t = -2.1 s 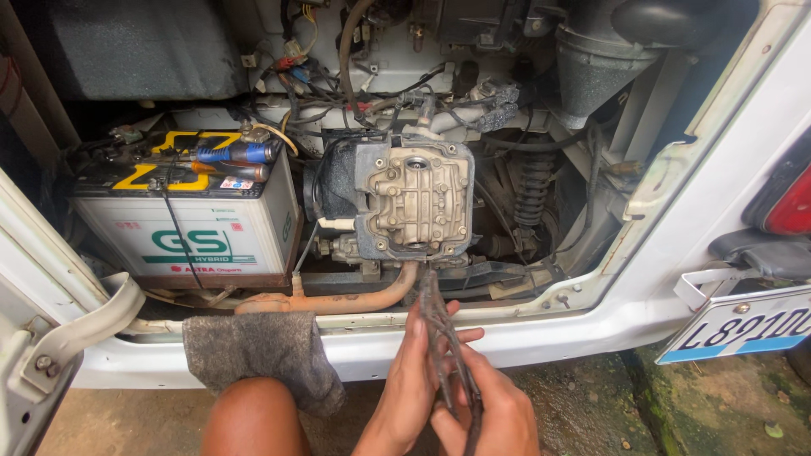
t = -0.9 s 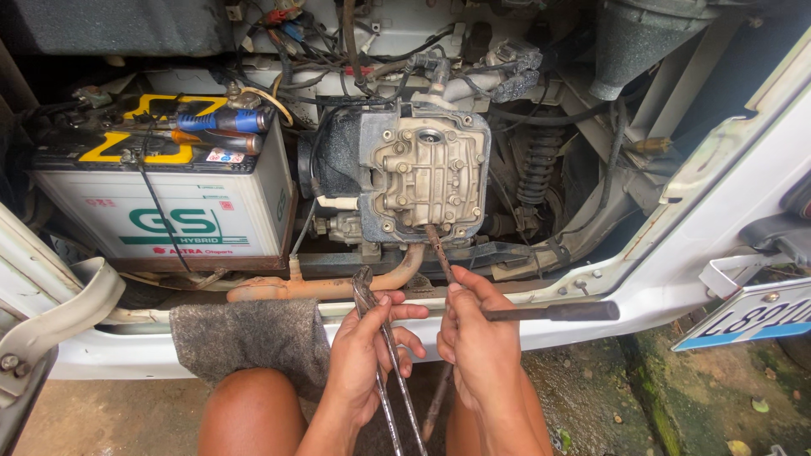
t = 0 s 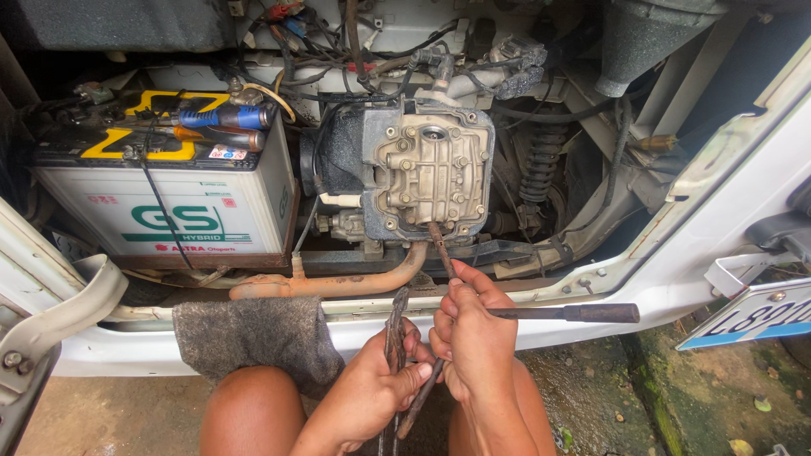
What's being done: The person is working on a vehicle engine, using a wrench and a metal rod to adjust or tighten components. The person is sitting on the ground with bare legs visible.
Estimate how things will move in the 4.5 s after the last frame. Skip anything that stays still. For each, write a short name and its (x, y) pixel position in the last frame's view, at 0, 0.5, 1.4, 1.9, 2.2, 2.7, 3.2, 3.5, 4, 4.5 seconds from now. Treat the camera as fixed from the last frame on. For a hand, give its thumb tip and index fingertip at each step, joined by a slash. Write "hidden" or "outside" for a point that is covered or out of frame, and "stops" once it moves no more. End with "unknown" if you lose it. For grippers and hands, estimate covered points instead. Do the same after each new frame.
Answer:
metal slip-joint pliers: (393, 370) (406, 373) (370, 340) (433, 337) (464, 304) (463, 284) (472, 270) (477, 284) (406, 305) (391, 288)
Y-shaped socket wrench: (466, 314) (463, 312) (513, 373) stops
left hand: (430, 367)/(422, 350) (439, 364)/(433, 357) (364, 299)/(394, 295) (431, 287)/(454, 293) (459, 261)/(480, 269) (451, 248)/(474, 246) (466, 247)/(488, 263) (475, 264)/(482, 288) (404, 275)/(412, 265) (380, 267)/(393, 253)
right hand: (456, 282)/(451, 265) (452, 284)/(451, 265) (519, 384)/(507, 333) (518, 368)/(528, 338) (465, 371)/(497, 308) (480, 348)/(498, 257) (511, 326)/(510, 246) (510, 336)/(508, 283) (396, 337)/(393, 290) (375, 313)/(374, 272)

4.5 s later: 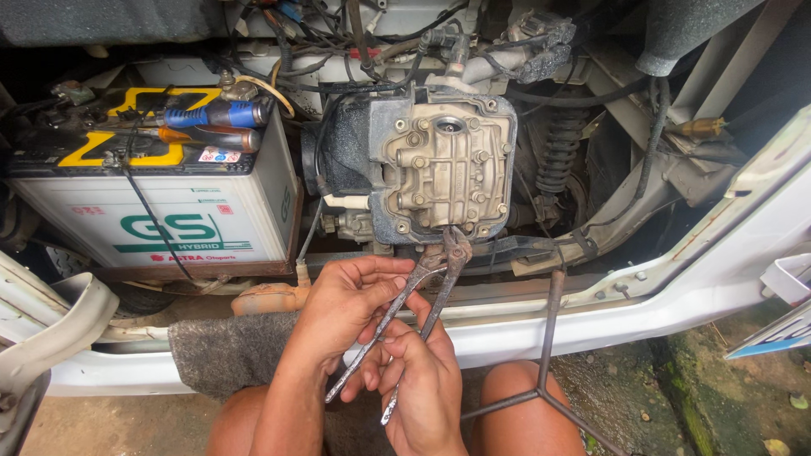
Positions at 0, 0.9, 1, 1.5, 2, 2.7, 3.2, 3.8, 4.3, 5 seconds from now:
metal slip-joint pliers: (412, 308) (410, 305) (411, 304) (409, 305) (410, 306) (410, 307) (440, 344) (572, 389) (467, 387) (342, 331)
left hand: (398, 284)/(412, 267) (397, 277)/(411, 266) (397, 278)/(411, 266) (400, 280)/(409, 267) (402, 282)/(412, 269) (403, 283)/(413, 271) (422, 273)/(422, 260) (474, 239)/(473, 234) (462, 305)/(483, 309) (326, 264)/(341, 258)
right hand: (395, 339)/(392, 289) (386, 336)/(391, 287) (387, 332)/(394, 289) (386, 330)/(396, 289) (390, 331)/(400, 294) (392, 331)/(400, 293) (416, 379)/(431, 320) (549, 449)/(549, 371) (529, 418)/(531, 376) (464, 242)/(456, 229)

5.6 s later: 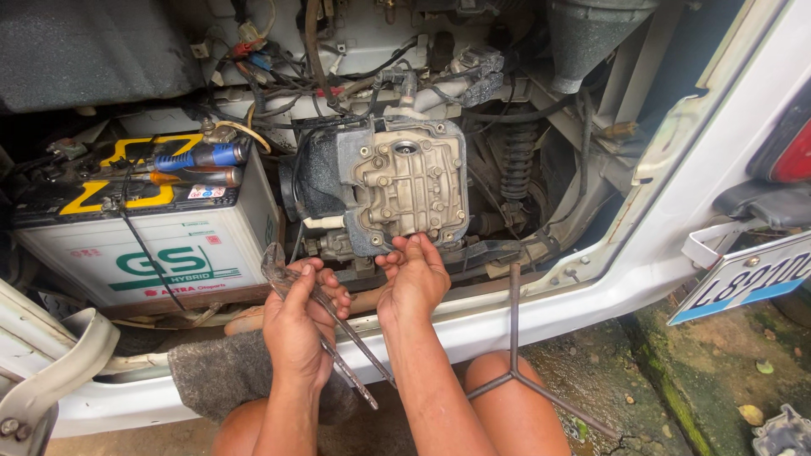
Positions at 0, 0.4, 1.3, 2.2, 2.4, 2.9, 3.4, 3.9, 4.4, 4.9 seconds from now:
metal slip-joint pliers: (321, 323) (324, 320) (325, 320) (321, 323) (320, 322) (320, 319) (319, 316) (320, 318) (334, 324) (347, 352)
left hand: (305, 267)/(317, 264) (314, 267)/(325, 264) (315, 267)/(328, 264) (314, 268)/(325, 266) (316, 267)/(325, 264) (315, 266)/(326, 262) (315, 264)/(327, 261) (316, 265)/(329, 262) (322, 269)/(339, 263) (335, 276)/(367, 280)
right hand: (414, 238)/(413, 231) (414, 236)/(411, 231) (412, 236)/(410, 232) (413, 236)/(411, 230) (413, 238)/(412, 231) (410, 237)/(412, 231) (409, 237)/(410, 231) (410, 236)/(409, 230) (483, 315)/(494, 299) (500, 340)/(504, 325)

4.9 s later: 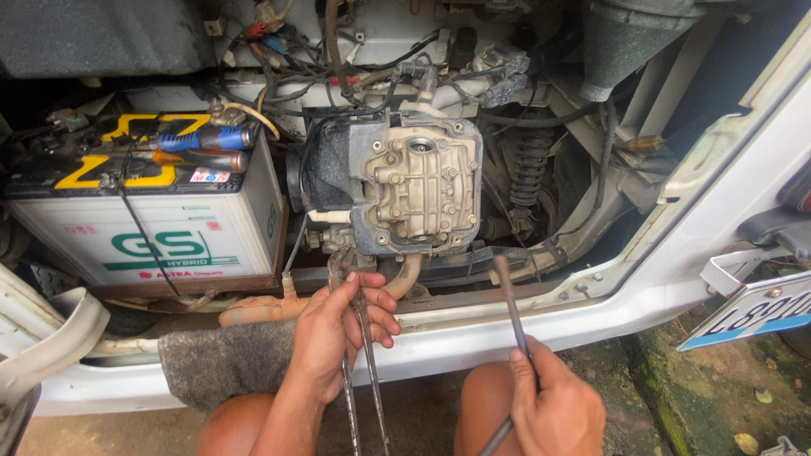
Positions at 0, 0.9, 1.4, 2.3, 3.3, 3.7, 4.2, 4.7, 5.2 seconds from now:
metal slip-joint pliers: (356, 355) (349, 342) (346, 342) (340, 350) (312, 352) (311, 348) (316, 347) stops
Y-shaped socket wrench: (532, 386) (480, 319) (484, 321) (352, 357) (320, 348) stops
left hand: (349, 274)/(381, 280) (344, 270)/(374, 276) (340, 268)/(372, 275) (357, 281)/(384, 289) (321, 275)/(340, 294) stops
right hand: (514, 352)/(517, 337) (452, 299)/(446, 265) (449, 294)/(448, 265) (363, 323)/(360, 297) (429, 234)/(423, 226) stops

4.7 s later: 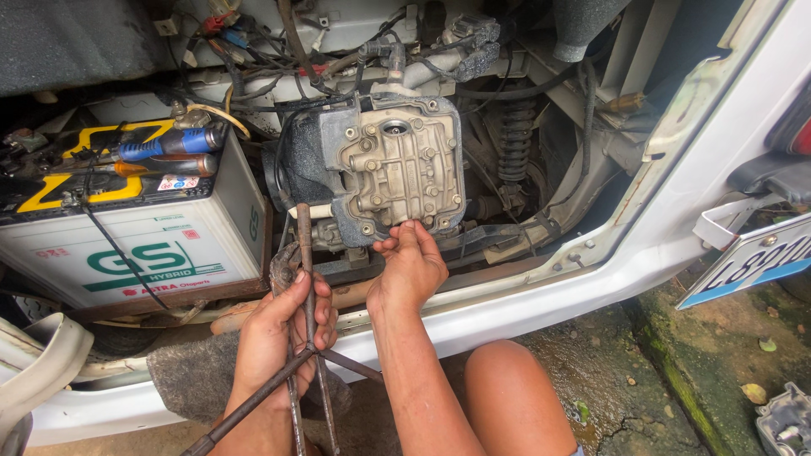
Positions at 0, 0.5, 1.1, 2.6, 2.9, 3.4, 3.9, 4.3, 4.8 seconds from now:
metal slip-joint pliers: (299, 351) (297, 349) (296, 353) (297, 350) (298, 350) (300, 349) (298, 349) (301, 351) (319, 358)
Y-shaped socket wrench: (312, 350) (311, 350) (311, 352) (311, 350) (312, 350) (314, 350) (313, 350) (316, 351) (338, 354)
left hand: (300, 273)/(321, 292) (300, 274)/(321, 291) (299, 276)/(321, 292) (301, 274)/(321, 291) (300, 274)/(322, 290) (303, 273)/(323, 290) (302, 274)/(322, 291) (305, 274)/(325, 290) (326, 278)/(343, 294)
right hand: (409, 223)/(406, 219) (407, 224)/(405, 219) (406, 225)/(404, 218) (407, 222)/(403, 218) (408, 223)/(404, 218) (408, 222)/(405, 217) (408, 222)/(404, 218) (408, 222)/(404, 219) (404, 244)/(408, 233)

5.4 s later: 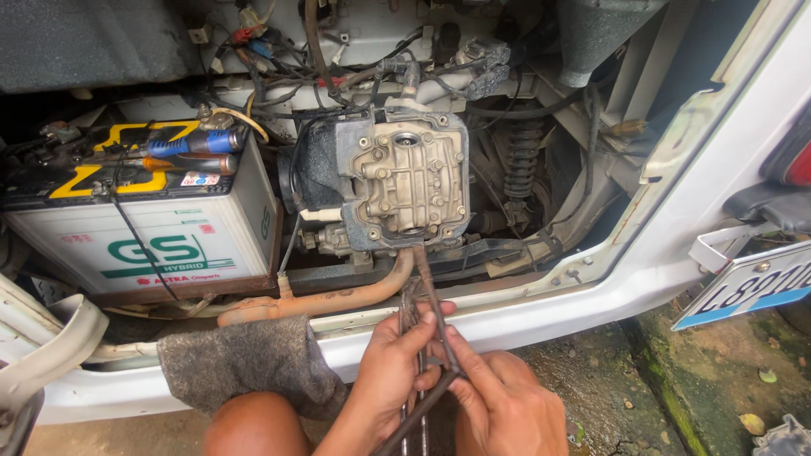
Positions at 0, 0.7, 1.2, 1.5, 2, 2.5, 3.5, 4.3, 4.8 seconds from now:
metal slip-joint pliers: (412, 367) (424, 361) (414, 355) (412, 346) (344, 343) (359, 371) (362, 362) (290, 358) (290, 353)
Y-shaped socket wrench: (454, 371) (462, 338) (452, 334) (448, 321) (441, 314) (439, 309) (397, 364) (290, 352) (290, 349)
left hand: (431, 311)/(452, 312) (443, 304)/(453, 290) (434, 301)/(444, 286) (432, 291)/(443, 276) (378, 330)/(386, 302) (327, 324)/(363, 348) (357, 292)/(381, 303) (262, 286)/(277, 289) (259, 285)/(272, 285)
right hand: (457, 382)/(452, 326) (448, 342)/(458, 300) (442, 341)/(444, 296) (437, 328)/(440, 283) (434, 321)/(435, 270) (446, 323)/(440, 266) (391, 383)/(394, 326) (412, 230)/(409, 224) (414, 230)/(412, 225)

